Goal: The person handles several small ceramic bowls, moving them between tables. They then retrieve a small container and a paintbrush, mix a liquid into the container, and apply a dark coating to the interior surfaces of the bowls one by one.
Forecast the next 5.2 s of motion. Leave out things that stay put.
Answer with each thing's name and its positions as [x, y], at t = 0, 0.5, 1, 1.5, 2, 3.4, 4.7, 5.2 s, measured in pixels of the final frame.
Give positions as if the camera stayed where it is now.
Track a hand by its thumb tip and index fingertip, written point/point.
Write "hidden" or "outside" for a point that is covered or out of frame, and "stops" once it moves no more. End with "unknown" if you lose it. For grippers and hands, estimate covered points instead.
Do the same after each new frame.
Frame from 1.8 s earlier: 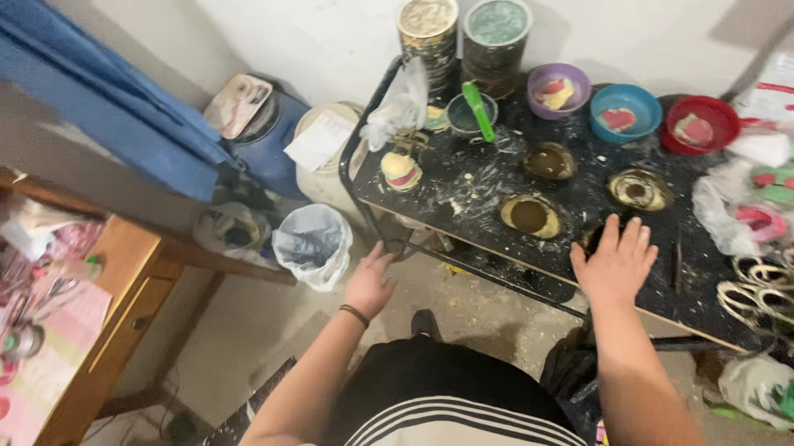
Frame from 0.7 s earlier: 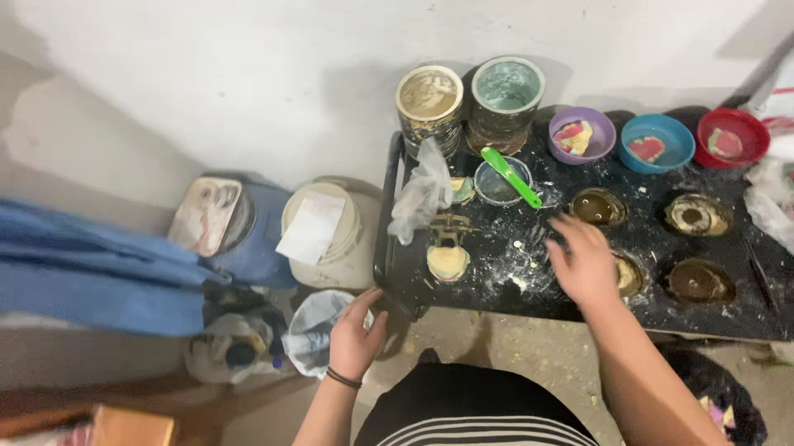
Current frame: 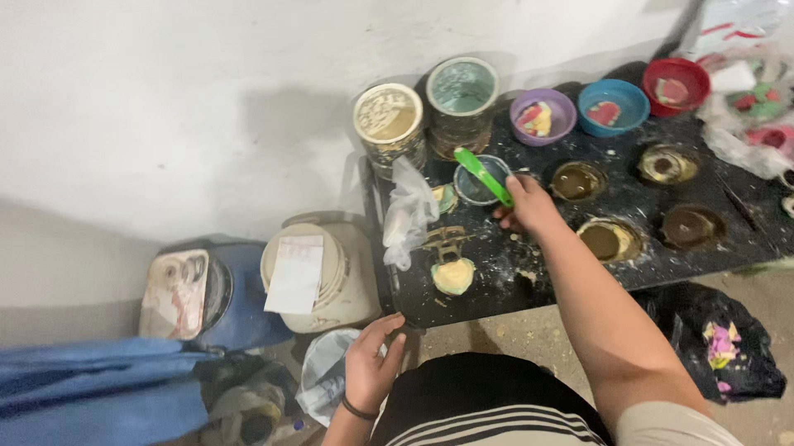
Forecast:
brass bowl with cream-coated rim: [607, 240] [607, 240] [607, 240] [618, 238] [650, 234] [647, 234] [667, 232] [656, 230]
dark brown brass bowl: [691, 228] [691, 228] [693, 227] [723, 219] [756, 207] [756, 207] [756, 214] [754, 215]
brass bowl with white ring inside: [667, 165] [667, 165] [667, 165] [667, 165] [651, 168] [698, 159] stops
thin dark knife: [742, 208] [742, 208] [742, 208] [742, 208] [742, 208] [747, 211] hidden [787, 208]
left hand: [402, 336]/[403, 323] [415, 329]/[415, 316] [533, 311]/[538, 296] [625, 265]/[623, 208] [660, 267]/[659, 204] [659, 263]/[658, 209] [674, 257]/[683, 204] [613, 291]/[608, 252]
right hand: [510, 177]/[505, 183] [498, 187]/[487, 194] [651, 244]/[671, 203] [673, 238]/[691, 202] [632, 181]/[635, 146] [734, 208]/[739, 202] [718, 234]/[726, 196] [653, 242]/[658, 207]

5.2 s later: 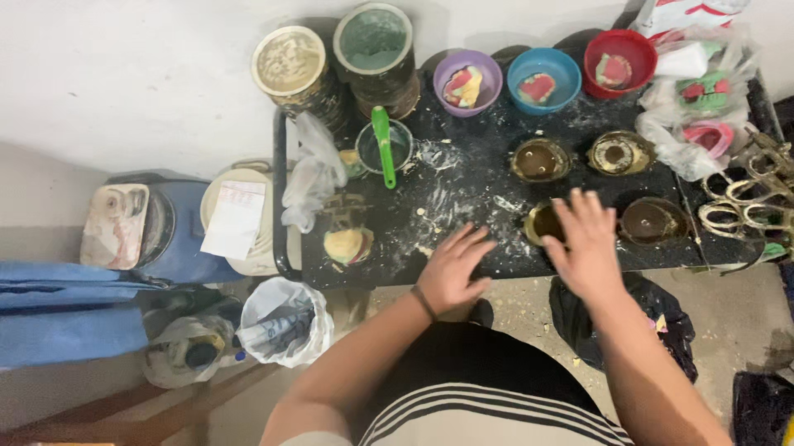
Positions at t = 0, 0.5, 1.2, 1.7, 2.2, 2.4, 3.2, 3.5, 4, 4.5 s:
left hand: [493, 280]/[496, 241] [364, 313]/[366, 293] [255, 377]/[246, 360] outside outside outside outside outside outside outside
right hand: [545, 235]/[554, 201] [513, 223]/[524, 197] [378, 271]/[380, 272] [272, 364]/[273, 377] outside outside outside outside outside outside

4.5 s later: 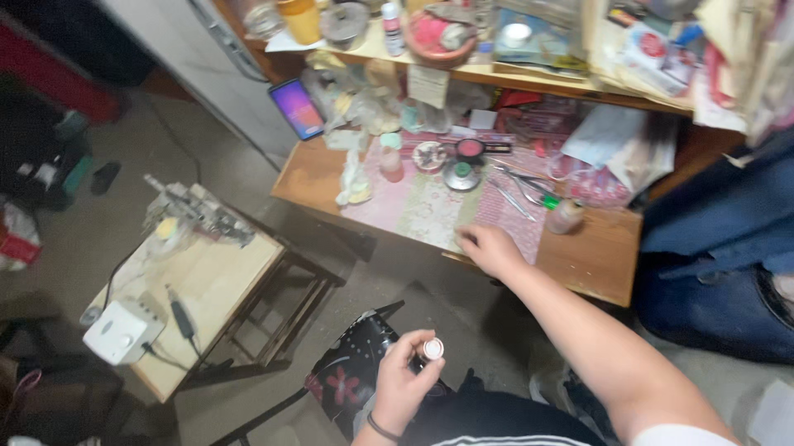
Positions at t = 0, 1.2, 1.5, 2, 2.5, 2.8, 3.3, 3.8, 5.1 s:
tiny white cap: [432, 349] [459, 358] [492, 368] [508, 356] [511, 350] [504, 352] [438, 364] [433, 373] [450, 308]
small bottle of pink powder: [391, 159] [489, 313] [522, 327] [539, 319] [541, 317] [532, 317] [467, 244] [456, 216] [456, 216]
left hand: [438, 362]/[434, 338] [482, 365]/[467, 330] [511, 370]/[498, 341] [525, 364]/[513, 332] [525, 364]/[511, 331] [522, 364]/[508, 330] [449, 376]/[439, 348] [443, 385]/[435, 360] [459, 314]/[452, 299]
right hand: [458, 239]/[457, 233] [486, 321]/[477, 299] [519, 324]/[514, 313] [539, 316]/[529, 308] [541, 313]/[531, 301] [533, 323]/[525, 298] [454, 258]/[461, 232] [468, 258]/[477, 260] [491, 308]/[494, 283]

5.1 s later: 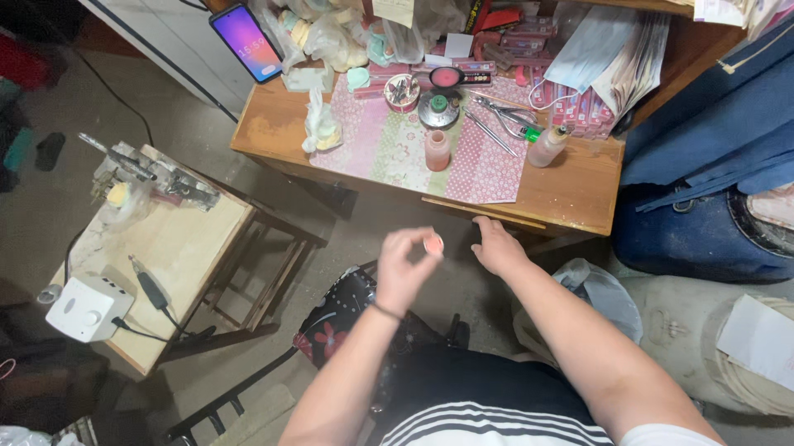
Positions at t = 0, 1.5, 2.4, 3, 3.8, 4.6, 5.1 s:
tiny white cap: [433, 244] [408, 165] stops
white bottle cap: hidden outside [462, 250] [347, 308] [285, 233] [236, 199] [276, 208]
large clear plastic bottle: hidden hidden hidden hidden outside [255, 123] [273, 100]
left hand: [443, 250]/[434, 235] [396, 213]/[384, 189] [474, 270]/[462, 226] [372, 323]/[344, 290] [302, 242]/[282, 224] [259, 204]/[229, 181] [295, 222]/[263, 192]
right hand: [475, 246]/[477, 221] outside [477, 266]/[445, 197] [330, 176]/[306, 134] outside [281, 164]/[213, 121] [290, 140]/[250, 161]

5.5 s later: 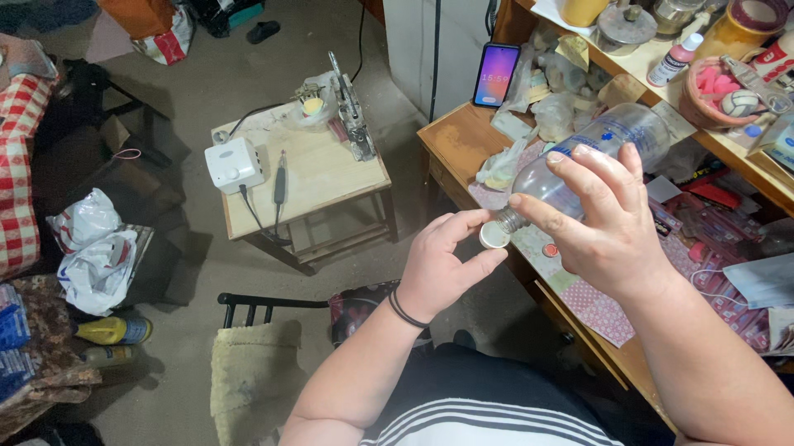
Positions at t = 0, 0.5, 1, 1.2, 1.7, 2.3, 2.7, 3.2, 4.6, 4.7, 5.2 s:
white bottle cap: [495, 234] [496, 236] [495, 235] [496, 235] [495, 235] [498, 234] [493, 231] [432, 240] [418, 330] [422, 342] [484, 381]
large clear plastic bottle: [588, 166] [595, 163] [596, 160] [598, 161] [597, 158] [599, 158] [579, 168] [526, 49] hidden hidden hidden
wooden desk drawer: [574, 332] [574, 332] [574, 332] [574, 332] [574, 332] [574, 332] [574, 332] [574, 332] [575, 335] [573, 335] [555, 348]
left hand: [500, 254]/[495, 217] [503, 256]/[499, 218] [504, 255]/[498, 217] [503, 256]/[499, 218] [501, 256]/[497, 217] [505, 256]/[501, 215] [500, 250]/[494, 213] [440, 256]/[436, 226] [424, 346]/[431, 317] [425, 360]/[438, 332] [487, 398]/[500, 369]
right hand: [547, 259]/[516, 198] [557, 212]/[520, 201] [545, 215]/[515, 204] [536, 230]/[514, 204] [537, 228]/[512, 205] [542, 261]/[514, 203] [560, 201]/[519, 194] [515, 74]/[547, 11] [555, 341]/[574, 335] [554, 347]/[572, 333] [516, 380]/[520, 358]

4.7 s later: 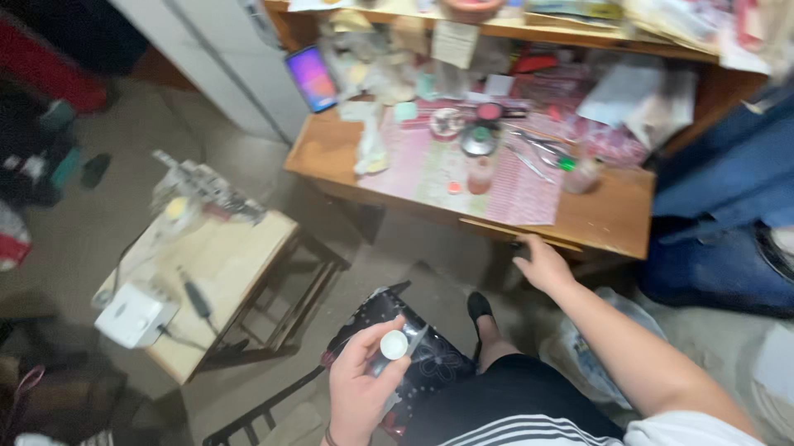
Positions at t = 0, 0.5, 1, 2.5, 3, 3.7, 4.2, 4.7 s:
white bottle cap: [393, 344] [468, 333] [504, 330] [540, 346] [563, 383] outside outside outside
wooden desk drawer: [520, 239] [515, 260] [515, 260] [524, 267] [603, 254] hidden hidden hidden
thin blue paintbrush: hidden hidden hidden [490, 332] [549, 325] outside outside outside
left hand: [406, 357]/[400, 325] [472, 348]/[467, 317] [509, 349]/[493, 321] [536, 362]/[527, 329] [548, 397]/[554, 367] outside outside outside
right hand: [515, 259]/[521, 238] [506, 308]/[498, 287] [479, 283]/[482, 278] [508, 341]/[489, 330] [552, 332]/[546, 321] outside outside outside

